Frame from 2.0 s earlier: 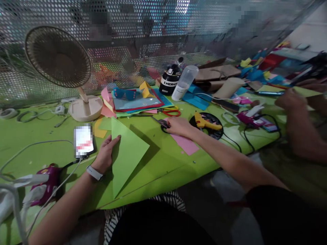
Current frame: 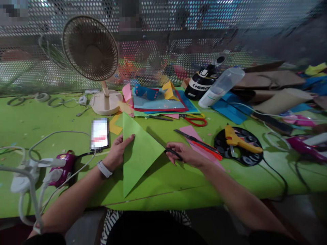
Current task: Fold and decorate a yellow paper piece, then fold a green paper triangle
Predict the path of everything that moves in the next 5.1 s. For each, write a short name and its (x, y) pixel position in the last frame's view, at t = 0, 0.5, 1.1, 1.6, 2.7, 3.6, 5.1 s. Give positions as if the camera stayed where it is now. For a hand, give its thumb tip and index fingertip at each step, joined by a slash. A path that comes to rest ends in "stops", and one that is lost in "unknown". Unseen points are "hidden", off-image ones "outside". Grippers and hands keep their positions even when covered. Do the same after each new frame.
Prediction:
green paper triangle: (138, 151) (138, 151) (138, 151) (141, 155) (142, 157) (143, 160) (147, 167)
left hand: (135, 137)/(134, 136) (134, 137)/(133, 135) (135, 138)/(134, 136) (137, 140)/(138, 138) (138, 142)/(139, 140) (140, 143)/(140, 142) (145, 149)/(146, 150)

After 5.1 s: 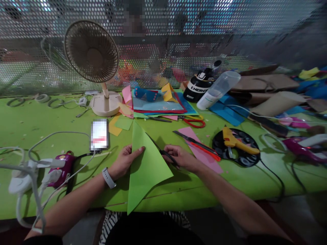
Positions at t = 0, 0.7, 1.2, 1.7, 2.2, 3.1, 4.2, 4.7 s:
green paper triangle: (146, 168) (149, 172) (150, 175) (153, 179) (154, 182) (145, 146) (158, 150) (160, 158)
black scissors: (163, 153) (162, 153) (161, 151) (160, 150) (159, 149) (179, 131) stops
left hand: (144, 149)/(145, 151) (147, 153)/(149, 153) (150, 156)/(152, 157) (152, 160)/(154, 162) (153, 163)/(156, 164) (133, 138)/(131, 137) (151, 163)/(155, 159) (147, 168)/(154, 166)
right hand: (160, 159)/(165, 157) (159, 157)/(165, 157) (158, 157)/(164, 157) (157, 157)/(164, 157) (157, 157)/(163, 157) (183, 136)/(184, 129) (171, 157)/(158, 158) (171, 168)/(158, 169)

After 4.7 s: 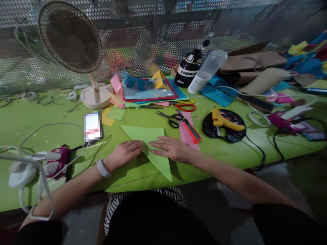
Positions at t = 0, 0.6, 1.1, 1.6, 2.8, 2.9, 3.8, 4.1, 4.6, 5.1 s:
green paper triangle: (151, 144) (145, 139) (142, 136) (142, 135) stops
left hand: (139, 154)/(146, 151) (139, 151)/(141, 149) (139, 150)/(140, 150) (139, 145)/(137, 148) (130, 142)/(119, 145) (129, 140)/(118, 143) (152, 170)/(147, 142) stops
right hand: (162, 151)/(150, 154) (166, 132)/(157, 133) (157, 146)/(150, 146) (152, 145)/(154, 147) (152, 144)/(156, 146) (152, 144)/(156, 146) (153, 144)/(156, 145) (151, 142)/(155, 145) (152, 144)/(156, 144) (171, 140)/(179, 143)

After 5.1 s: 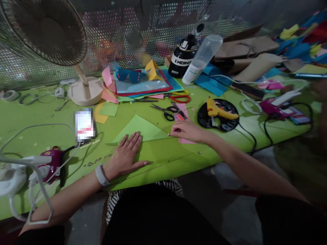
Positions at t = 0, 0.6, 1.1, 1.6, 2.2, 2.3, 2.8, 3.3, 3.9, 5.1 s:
right hand: (167, 133)/(175, 136) (137, 161)/(138, 137) (143, 161)/(145, 137) (160, 158)/(164, 134) (137, 163)/(134, 137) (141, 162)/(138, 136) (155, 158)/(151, 136) (153, 160)/(152, 135) (142, 144)/(150, 144) (142, 146)/(154, 143)

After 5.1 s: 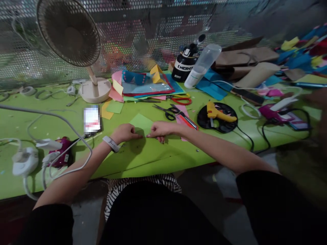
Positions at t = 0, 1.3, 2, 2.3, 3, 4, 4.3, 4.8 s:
left hand: (143, 137)/(133, 136) (132, 140)/(134, 139) (131, 138)/(133, 137) (133, 135)/(132, 136) (141, 138)/(143, 130) (148, 148)/(145, 130) (146, 148)/(144, 130) (136, 152)/(130, 128)
right hand: (143, 140)/(155, 139) (155, 136)/(149, 137) (153, 133)/(149, 134) (152, 132)/(150, 133) (148, 131)/(150, 131) (145, 136)/(145, 124) (141, 147)/(141, 128) (153, 147)/(155, 126)

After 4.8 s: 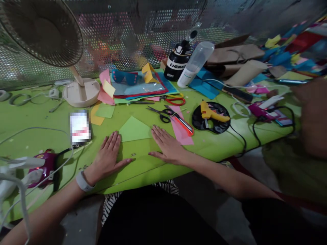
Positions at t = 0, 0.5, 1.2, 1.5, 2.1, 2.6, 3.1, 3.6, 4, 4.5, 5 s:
left hand: (132, 162)/(123, 135) (149, 154)/(138, 129) (133, 162)/(126, 136) (132, 161)/(126, 136) (139, 155)/(131, 135) (136, 133)/(135, 136) (129, 129)/(129, 136) (130, 131)/(123, 140) (129, 130)/(126, 136) (126, 131)/(124, 133) (127, 132)/(126, 132)
right hand: (149, 154)/(150, 130) (154, 154)/(155, 131) (141, 153)/(142, 132) (135, 155)/(136, 134) (146, 141)/(147, 136) (135, 142)/(141, 143) (141, 124)/(144, 124) (143, 129)/(148, 129) (145, 126)/(145, 126) (153, 126)/(142, 124) (148, 127)/(144, 126)

